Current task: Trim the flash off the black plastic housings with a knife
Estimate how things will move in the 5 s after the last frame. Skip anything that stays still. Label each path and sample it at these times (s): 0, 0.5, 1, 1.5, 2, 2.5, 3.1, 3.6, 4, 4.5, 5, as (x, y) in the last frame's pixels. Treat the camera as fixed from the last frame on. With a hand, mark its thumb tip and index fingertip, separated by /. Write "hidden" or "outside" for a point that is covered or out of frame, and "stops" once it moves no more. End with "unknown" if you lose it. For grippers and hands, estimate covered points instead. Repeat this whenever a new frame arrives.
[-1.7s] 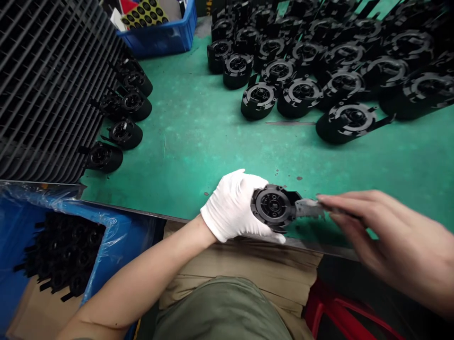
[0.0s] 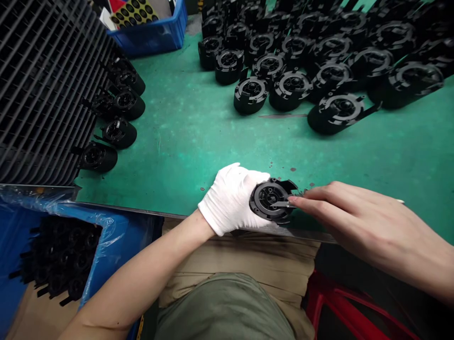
round black plastic housing: (272, 200) (271, 201) (271, 200) (271, 201) (270, 200) (271, 200) (273, 200) (260, 199) stops
slim metal craft knife: (319, 203) (322, 209) (322, 212) (324, 215) (321, 194) (331, 210) (342, 248) (324, 233) (308, 220) (301, 215) hidden
left hand: (283, 218)/(268, 184) (283, 223)/(267, 180) (282, 221)/(268, 179) (284, 221)/(268, 179) (280, 216)/(268, 181) (285, 234)/(265, 185) (301, 238)/(270, 173) (264, 222)/(265, 164) (268, 226)/(264, 168) (275, 233)/(266, 169) (276, 230)/(267, 170)
right hand: (333, 208)/(289, 201) (332, 222)/(286, 208) (332, 226)/(285, 202) (336, 230)/(288, 204) (326, 211)/(287, 209) (329, 220)/(313, 196) (326, 250)/(331, 235) unknown

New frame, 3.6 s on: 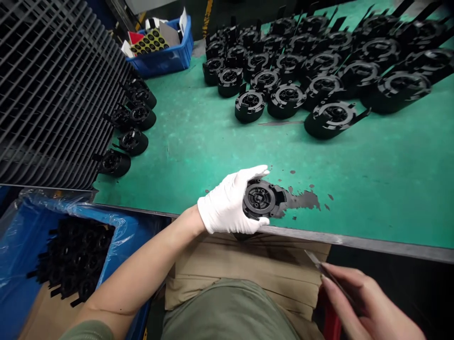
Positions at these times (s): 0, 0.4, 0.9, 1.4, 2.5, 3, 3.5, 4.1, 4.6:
slim metal craft knife: (325, 232) (308, 218) (301, 214) hidden hidden hidden (306, 193) (294, 168) (291, 166)
left hand: (267, 223)/(265, 167) (270, 226)/(265, 170) (277, 233)/(267, 172) (278, 229)/(267, 172) (277, 230)/(268, 174) (277, 227)/(269, 174) (271, 227)/(270, 167) (259, 222)/(273, 167) (259, 220)/(273, 168)

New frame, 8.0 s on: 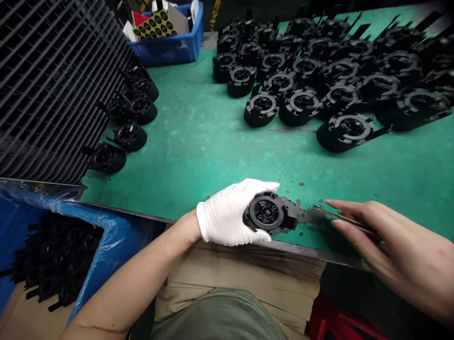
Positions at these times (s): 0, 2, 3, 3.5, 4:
round black plastic housing: (268, 212) (257, 209) stops
slim metal craft knife: (348, 220) (326, 272) (308, 236) (323, 222) (299, 221)
left hand: (275, 250)/(280, 188) (275, 254)/(260, 196) (272, 254)/(260, 194) (273, 251)/(262, 192) (279, 259)/(254, 208)
right hand: (337, 227)/(327, 208) (320, 282)/(309, 243) (304, 248)/(293, 223) (310, 225)/(304, 208) (300, 230)/(293, 213)

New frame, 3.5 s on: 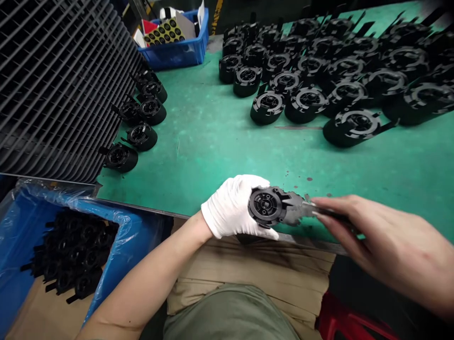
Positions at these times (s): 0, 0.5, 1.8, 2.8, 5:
slim metal craft knife: (332, 213) (308, 213) (307, 212) (305, 220) (316, 230)
left hand: (282, 243)/(270, 188) (289, 250)/(262, 204) (282, 244)/(266, 192) (285, 247)/(262, 188) (275, 239)/(279, 186)
right hand: (319, 218)/(312, 201) (309, 222)/(302, 207) (329, 226)/(299, 210) (332, 240)/(302, 215) (310, 242)/(303, 219)

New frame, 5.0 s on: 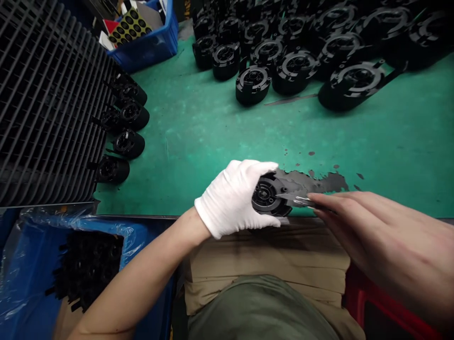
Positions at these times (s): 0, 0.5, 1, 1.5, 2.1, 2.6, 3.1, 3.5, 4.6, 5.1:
round black plastic housing: (267, 195) (266, 195) (266, 195) (263, 177) (280, 185) (282, 188) (282, 187) (282, 188) (280, 187) (278, 188)
slim metal craft knife: (328, 208) (311, 199) (310, 204) (345, 202) (341, 189) (331, 188) (333, 190) (331, 193) (329, 204) (325, 206)
left hand: (285, 225)/(279, 167) (269, 222)/(284, 171) (276, 224)/(283, 172) (284, 204)/(253, 148) (284, 210)/(289, 165) (303, 222)/(286, 169) (305, 225)/(289, 164) (299, 226)/(285, 161) (303, 233)/(279, 162) (308, 229)/(278, 172)
right hand: (323, 222)/(311, 199) (332, 214)/(305, 198) (345, 225)/(300, 198) (325, 212)/(319, 194) (337, 201)/(327, 185) (341, 199)/(321, 185) (374, 202)/(325, 185) (369, 212)/(323, 189) (370, 230)/(323, 200) (370, 236)/(318, 202)

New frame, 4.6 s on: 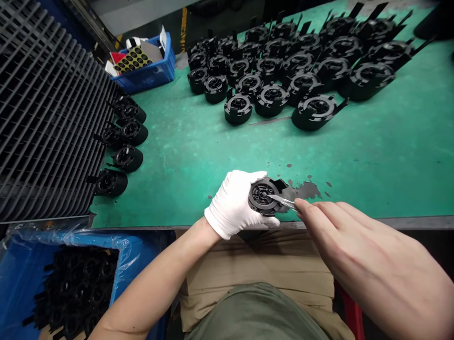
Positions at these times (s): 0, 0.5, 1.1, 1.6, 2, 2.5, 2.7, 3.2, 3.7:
round black plastic housing: (265, 195) (264, 196) (262, 197) (268, 201) (275, 200) (278, 201) (279, 203) (282, 206) (282, 208)
slim metal craft knife: (304, 209) (301, 211) (296, 217) (313, 230) (321, 214) (321, 205) (322, 201) (322, 192) (317, 192)
left hand: (287, 236)/(264, 173) (290, 232)/(264, 182) (294, 229)/(261, 183) (294, 231)/(254, 198) (288, 241)/(276, 169) (297, 240)/(283, 185) (295, 237)/(289, 181) (292, 233)/(296, 194) (293, 232)/(298, 196)
right hand: (335, 229)/(299, 205) (335, 234)/(294, 207) (320, 236)/(290, 216) (303, 232)/(299, 217) (320, 226)/(314, 206) unknown

